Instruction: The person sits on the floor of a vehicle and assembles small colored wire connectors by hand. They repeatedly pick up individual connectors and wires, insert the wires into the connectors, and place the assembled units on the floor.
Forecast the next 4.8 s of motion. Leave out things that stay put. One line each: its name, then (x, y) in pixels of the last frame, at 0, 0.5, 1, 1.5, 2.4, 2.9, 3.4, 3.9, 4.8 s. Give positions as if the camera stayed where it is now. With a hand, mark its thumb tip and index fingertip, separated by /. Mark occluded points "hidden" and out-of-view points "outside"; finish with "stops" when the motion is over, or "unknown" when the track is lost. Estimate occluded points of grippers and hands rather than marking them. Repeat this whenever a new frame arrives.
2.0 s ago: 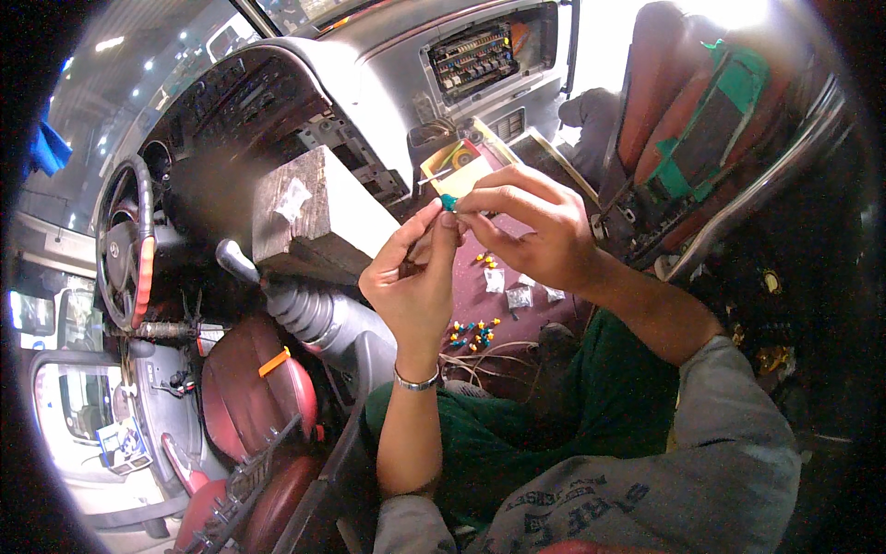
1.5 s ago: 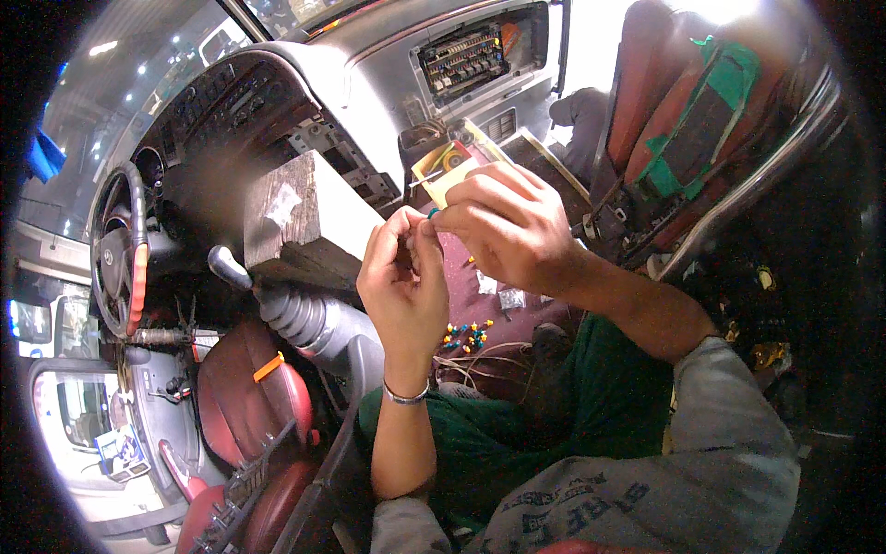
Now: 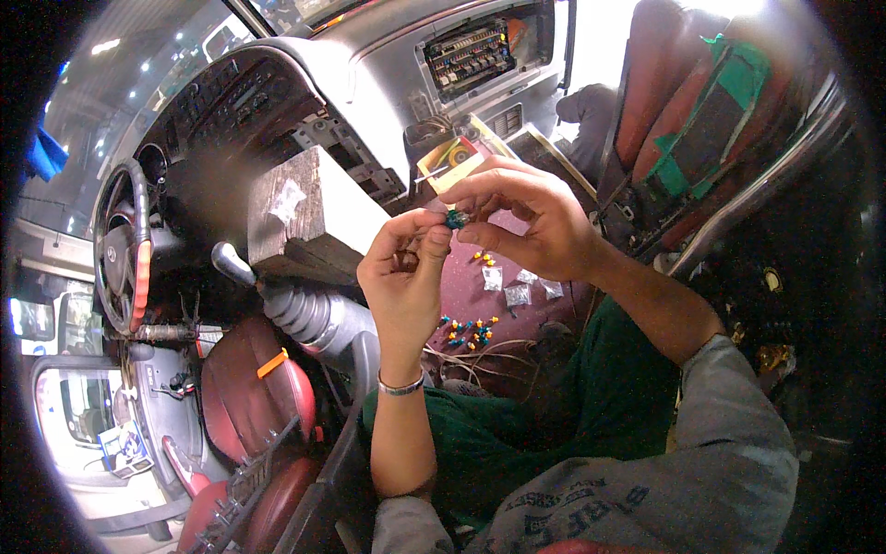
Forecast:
teal connector: (454, 219) (457, 220) (451, 210) (441, 202) (432, 220) (437, 212) (431, 215) (427, 214) (427, 208)
left hand: (442, 227)/(434, 213) (445, 228)/(438, 215) (444, 222)/(435, 208) (433, 217)/(429, 208) (423, 224)/(432, 224) (427, 216)/(436, 214) (420, 218)/(428, 213) stops
right hand: (465, 237)/(446, 195) (473, 236)/(460, 205) (474, 214)/(470, 199) (470, 220)/(459, 209) (461, 252)/(454, 238) (453, 230)/(449, 217) (441, 237)/(442, 219) (434, 232)/(441, 220) (435, 220)/(440, 212)

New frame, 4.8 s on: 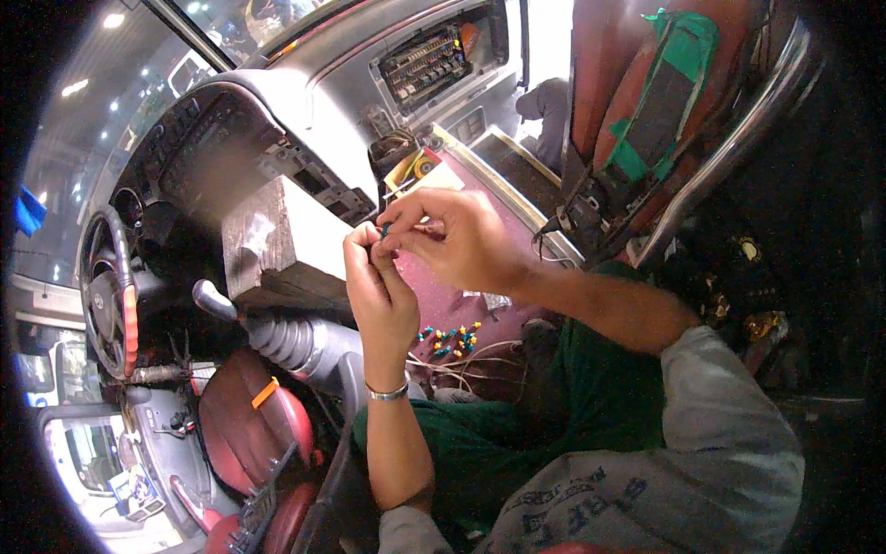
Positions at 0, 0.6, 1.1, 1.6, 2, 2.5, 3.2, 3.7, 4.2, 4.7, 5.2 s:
teal connector: (385, 229) (394, 227) (396, 224) (396, 231) (395, 234) (398, 225) (393, 231) (396, 230) (401, 220) (390, 226) (395, 226)
left hand: (379, 239)/(383, 236) (373, 237)/(361, 225) (390, 238)/(381, 230) (344, 237)/(339, 224) (378, 239)/(357, 222) (391, 242)/(383, 231) (381, 241)/(380, 236) (363, 237)/(353, 224) (398, 238)/(383, 222) (382, 235)/(379, 219) (387, 234)/(383, 219)
right hand: (393, 240)/(397, 231) (412, 243)/(399, 206) (414, 242)/(397, 207) (411, 248)/(394, 216) (412, 251)/(391, 219) (418, 238)/(397, 200) (411, 242)/(408, 194) (416, 244)/(409, 184) (415, 220)/(410, 197) (417, 225)/(411, 216) (424, 223)/(415, 213)

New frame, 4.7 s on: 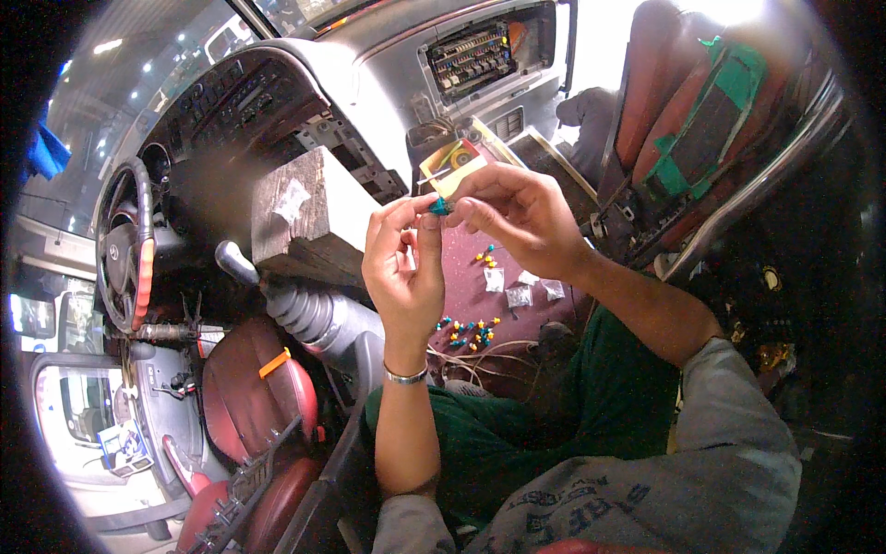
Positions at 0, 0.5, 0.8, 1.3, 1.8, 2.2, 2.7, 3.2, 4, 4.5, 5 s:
teal connector: (440, 206) (445, 208) (445, 207) (445, 208) (442, 212) (445, 218) (464, 161) (492, 251) stops
left hand: (431, 214)/(428, 198) (434, 214)/(431, 199) (445, 220)/(432, 201) (426, 219)/(408, 191) (436, 225)/(421, 202) (432, 226)/(425, 206) (391, 218)/(378, 200) (433, 275)/(413, 255) (447, 289)/(430, 268) stops
right hand: (465, 209)/(460, 199) (472, 209)/(465, 197) (471, 209)/(466, 198) (469, 212)/(467, 200) (461, 214)/(459, 211) (457, 227)/(455, 211) (476, 162)/(478, 156) (516, 259)/(517, 255) (533, 282)/(533, 275) (527, 287)/(532, 277) (530, 287)/(524, 284)

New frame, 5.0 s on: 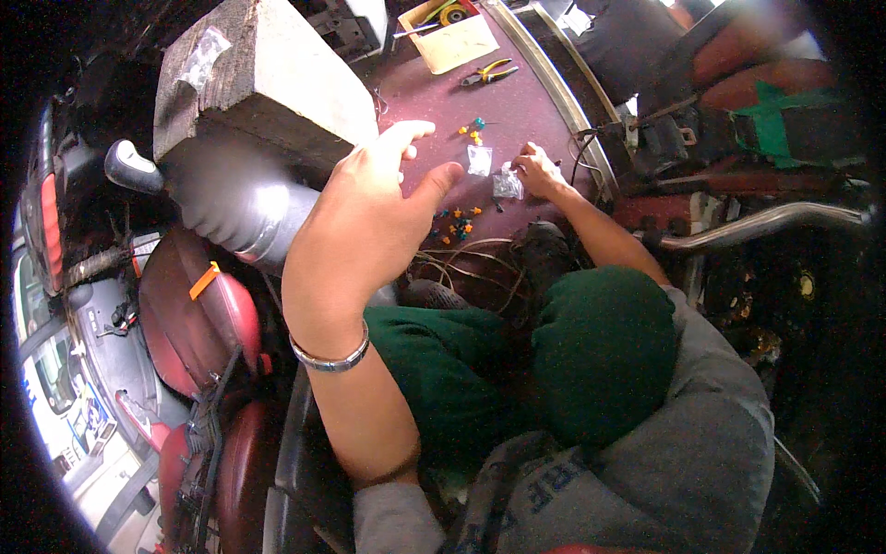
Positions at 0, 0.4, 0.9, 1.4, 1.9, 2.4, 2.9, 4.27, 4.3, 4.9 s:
orange connector: hidden hidden hidden hidden hidden hidden (495, 14) (524, 18) (526, 19) (502, 26)
left hand: (448, 172)/(418, 136) (454, 171)/(417, 128) (447, 177)/(418, 133) (426, 116)/(414, 92) (460, 20)/(493, 34) (489, 55)/(480, 32) (487, 43)/outside (496, 66)/(482, 15) (497, 63)/(481, 10) (489, 60)/outside
right hand: (519, 169)/(512, 164) (513, 172)/(508, 169) (490, 187)/(485, 175) (455, 136)/(447, 123) (533, 55)/(514, 23) (541, 60)/(540, 35) (548, 49)/(538, 11) (544, 51)/(559, 30) (545, 49)/(560, 27) (533, 42)/(547, 23)

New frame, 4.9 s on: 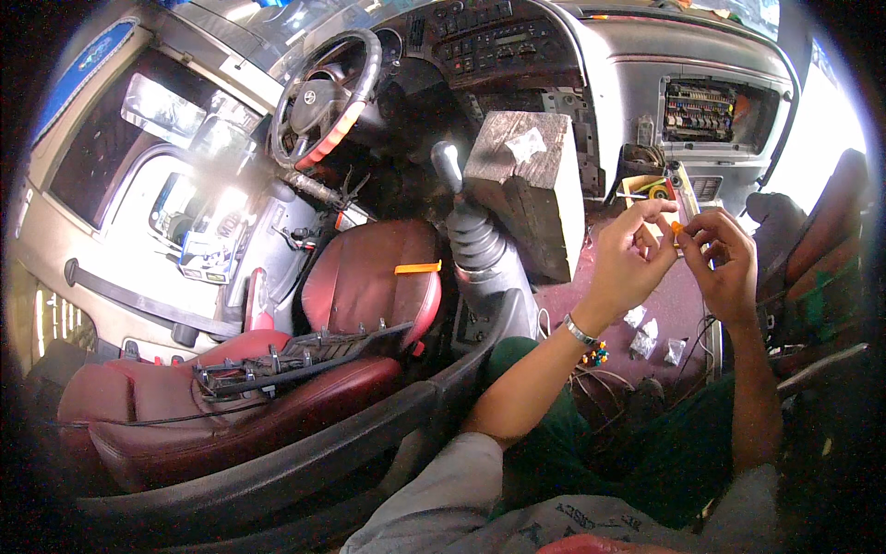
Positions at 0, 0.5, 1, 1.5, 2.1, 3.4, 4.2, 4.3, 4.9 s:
left hand: (667, 241)/(666, 208) (673, 237)/(669, 214) (683, 240)/(677, 219) (681, 246)/(677, 222) (670, 254)/(666, 234) (667, 230)/(669, 217) (665, 241)/(658, 229) stops

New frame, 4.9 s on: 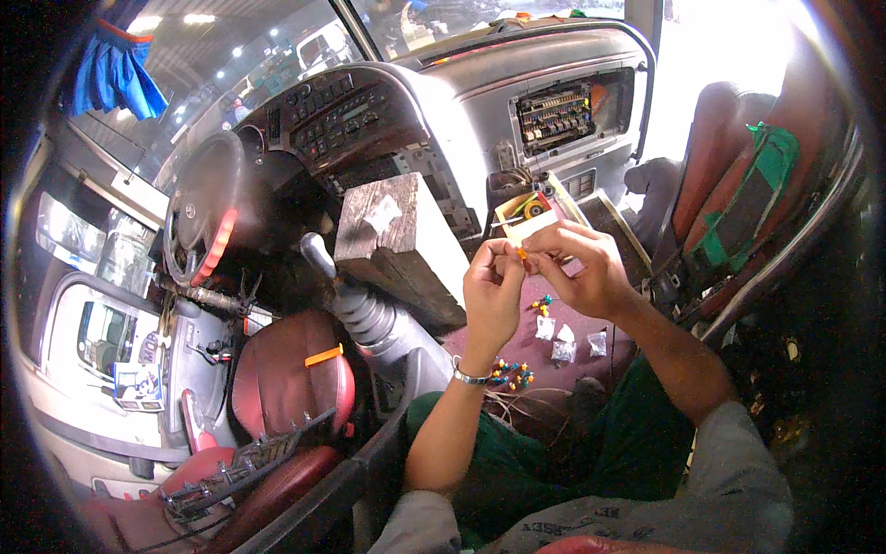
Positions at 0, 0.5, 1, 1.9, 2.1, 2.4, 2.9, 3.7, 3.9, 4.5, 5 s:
left hand: (517, 249)/(520, 252) (514, 249)/(514, 248) (520, 250)/(518, 246) (523, 260)/(519, 243) (521, 263)/(519, 247) (516, 269)/(518, 256) (517, 264)/(516, 256) (509, 253)/(515, 260) (510, 254)/(515, 261) (515, 253)/(507, 244) (516, 253)/(508, 238)

